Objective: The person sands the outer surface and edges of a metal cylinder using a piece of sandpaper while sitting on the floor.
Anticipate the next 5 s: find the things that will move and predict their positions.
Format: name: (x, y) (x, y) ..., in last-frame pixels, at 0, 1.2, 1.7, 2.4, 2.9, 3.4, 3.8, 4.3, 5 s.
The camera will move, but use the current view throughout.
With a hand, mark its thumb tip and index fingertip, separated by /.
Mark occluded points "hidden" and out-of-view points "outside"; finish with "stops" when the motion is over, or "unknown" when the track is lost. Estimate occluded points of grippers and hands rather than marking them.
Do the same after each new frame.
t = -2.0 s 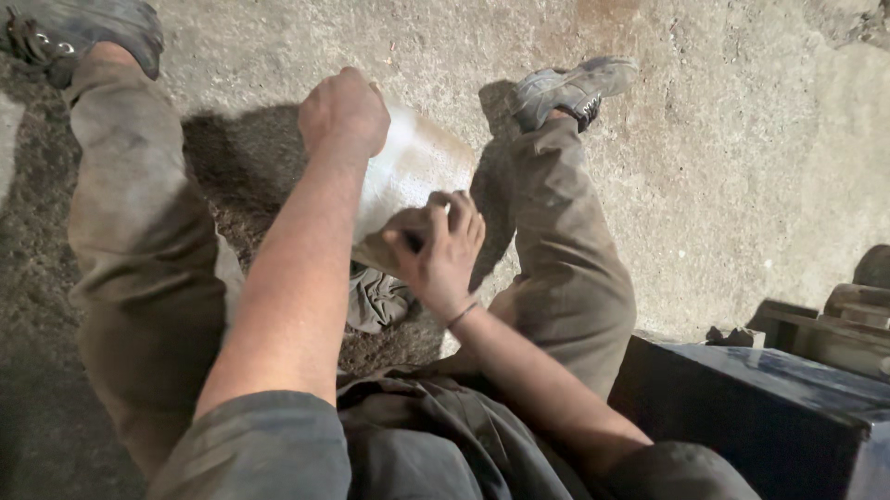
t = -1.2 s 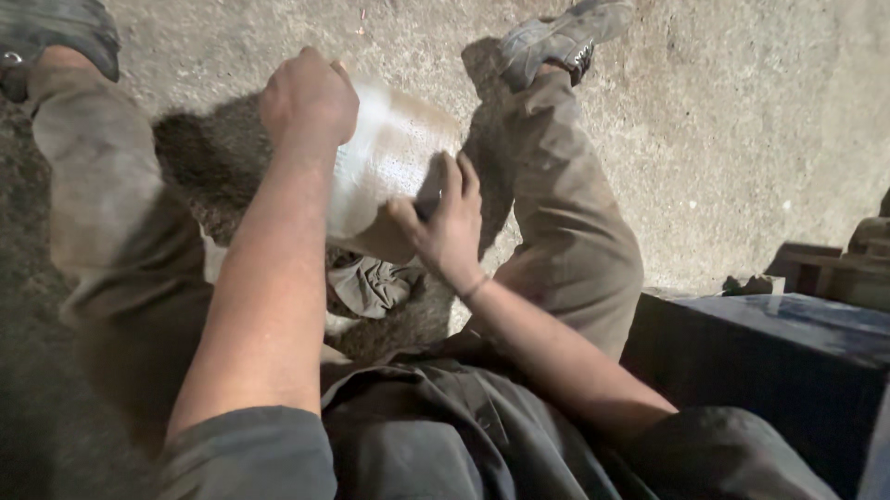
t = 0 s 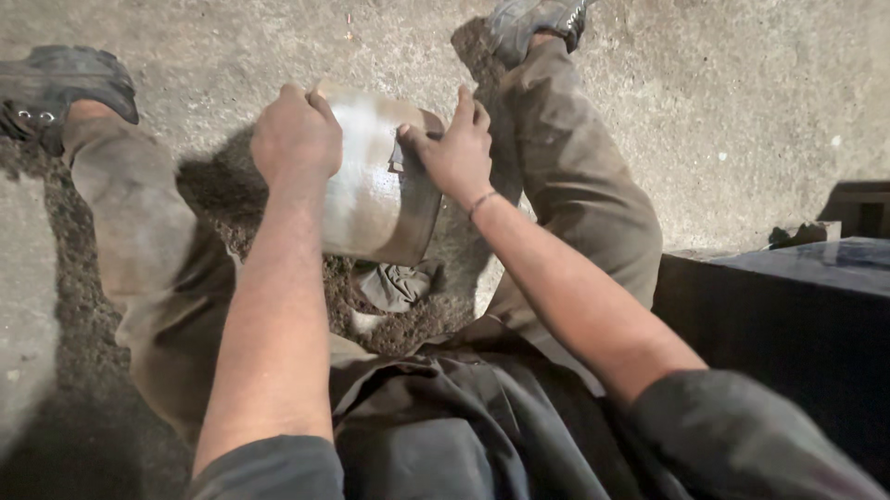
metal cylinder: (370, 178) (378, 170) (384, 128) (393, 59) (382, 82) (380, 143) stops
piece of sandpaper: (402, 150) (420, 158) hidden hidden (435, 110) (406, 139) (413, 130) (415, 96) (431, 160)
left hand: (316, 96)/(305, 108) (320, 100)/(308, 115) outside/(319, 12) outside/(351, 28) outside/(294, 12) (316, 71)/(307, 80) (321, 72)/(307, 86) (322, 75)/(309, 89) (323, 76)/(312, 95)
right hand: (402, 134)/(467, 87) (426, 145)/(489, 101) (420, 118)/(437, 125) (478, 90)/(469, 57) (449, 150)/(421, 118) (420, 160)/(411, 146) (428, 148)/(419, 134) (428, 112)/(422, 107) (443, 160)/(432, 153)

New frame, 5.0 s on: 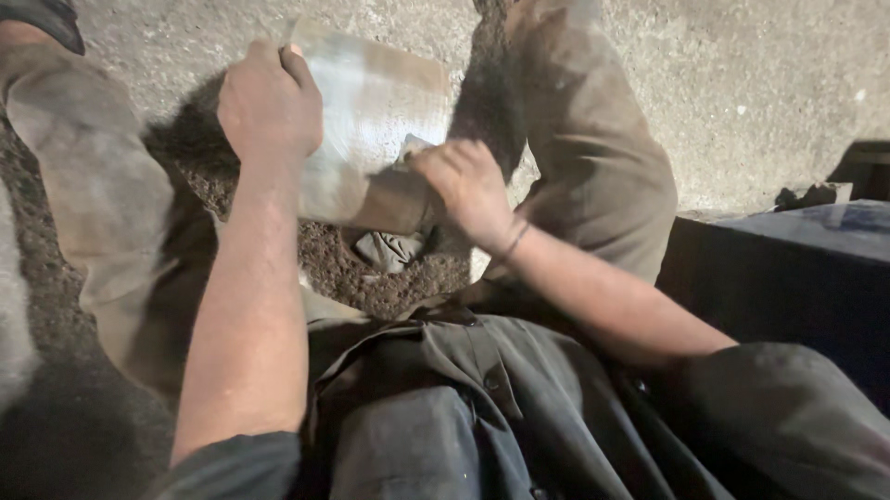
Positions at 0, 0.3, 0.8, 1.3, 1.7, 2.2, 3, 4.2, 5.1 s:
piece of sandpaper: (414, 151) (413, 92) (395, 140) (375, 159) (373, 146) (366, 137) (369, 124) (369, 117) (364, 90)
right hand: (428, 152)/(415, 144) (425, 107)/(416, 101) (412, 147)/(400, 139) (394, 176)/(376, 159) (393, 162)/(370, 135) (387, 161)/(376, 152) (394, 148)/(372, 133) (384, 150)/(363, 123) (381, 127)/(369, 113)

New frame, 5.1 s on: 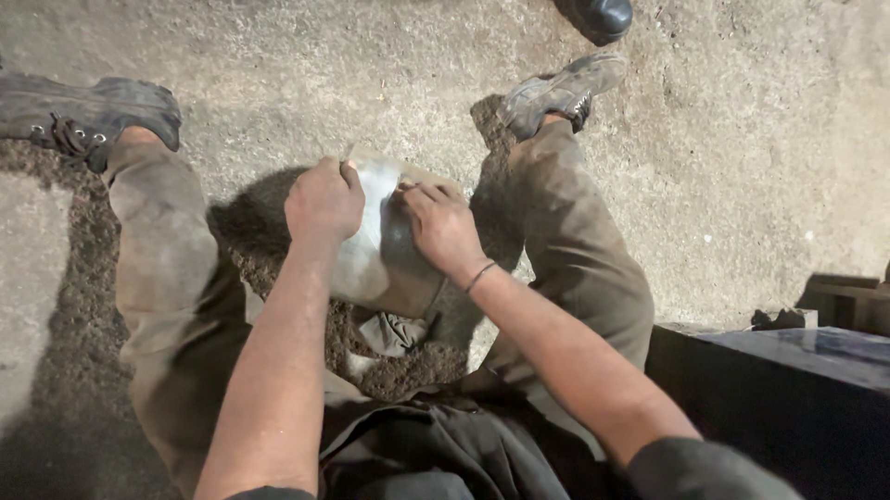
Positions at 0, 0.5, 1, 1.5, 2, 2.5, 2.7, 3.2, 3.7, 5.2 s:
metal cylinder: (387, 233) (394, 232) (396, 227) (395, 225) (398, 225) stops
piece of sandpaper: (403, 190) (412, 213) (418, 228) (413, 215) (411, 200) (409, 184) (421, 214) (430, 224) (441, 217) (419, 189)
left hand: (348, 164)/(338, 178) (353, 166)/(344, 179) (353, 164)/(343, 177) (351, 162)/(342, 177) (356, 160)/(345, 172) (357, 160)/(346, 175) (354, 159)/(344, 170) (355, 160)/(343, 172) (356, 163)/(344, 176) (365, 156)/(351, 171)
right hand: (413, 220)/(404, 208) (423, 236)/(411, 222) (428, 251)/(412, 238) (428, 247)/(410, 229) (423, 225)/(410, 216) (418, 208)/(402, 201) (423, 234)/(410, 223) (443, 256)/(419, 228) (453, 246)/(433, 226) (423, 228)/(410, 211)

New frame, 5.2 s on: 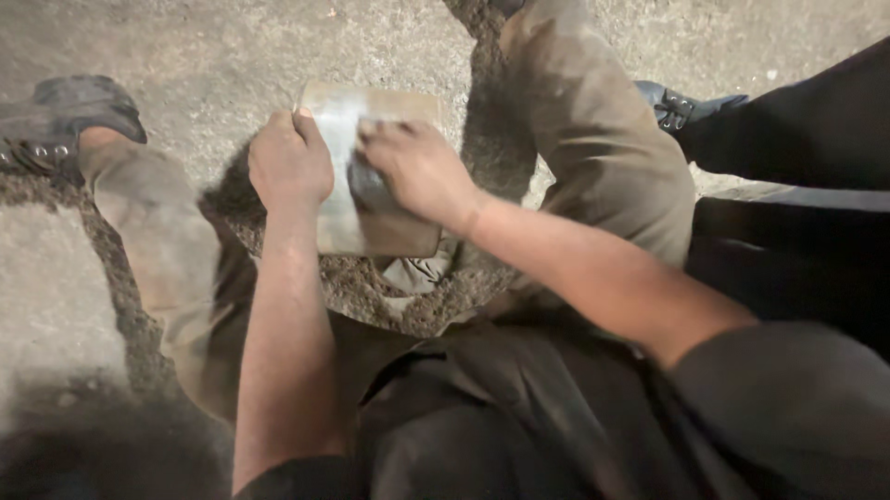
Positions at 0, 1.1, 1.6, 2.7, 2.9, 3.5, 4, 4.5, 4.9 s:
piece of sandpaper: (369, 129) (389, 135) (414, 145) (433, 149) (422, 109) (435, 147) (425, 161) (393, 149) (376, 146)
right hand: (387, 172)/(368, 158) (394, 156)/(381, 156) (422, 155)/(403, 153) (442, 172)/(427, 170) (428, 123)/(422, 129) (435, 165)/(426, 161) (427, 178)/(412, 165) (408, 168)/(393, 159) (398, 169)/(381, 159)

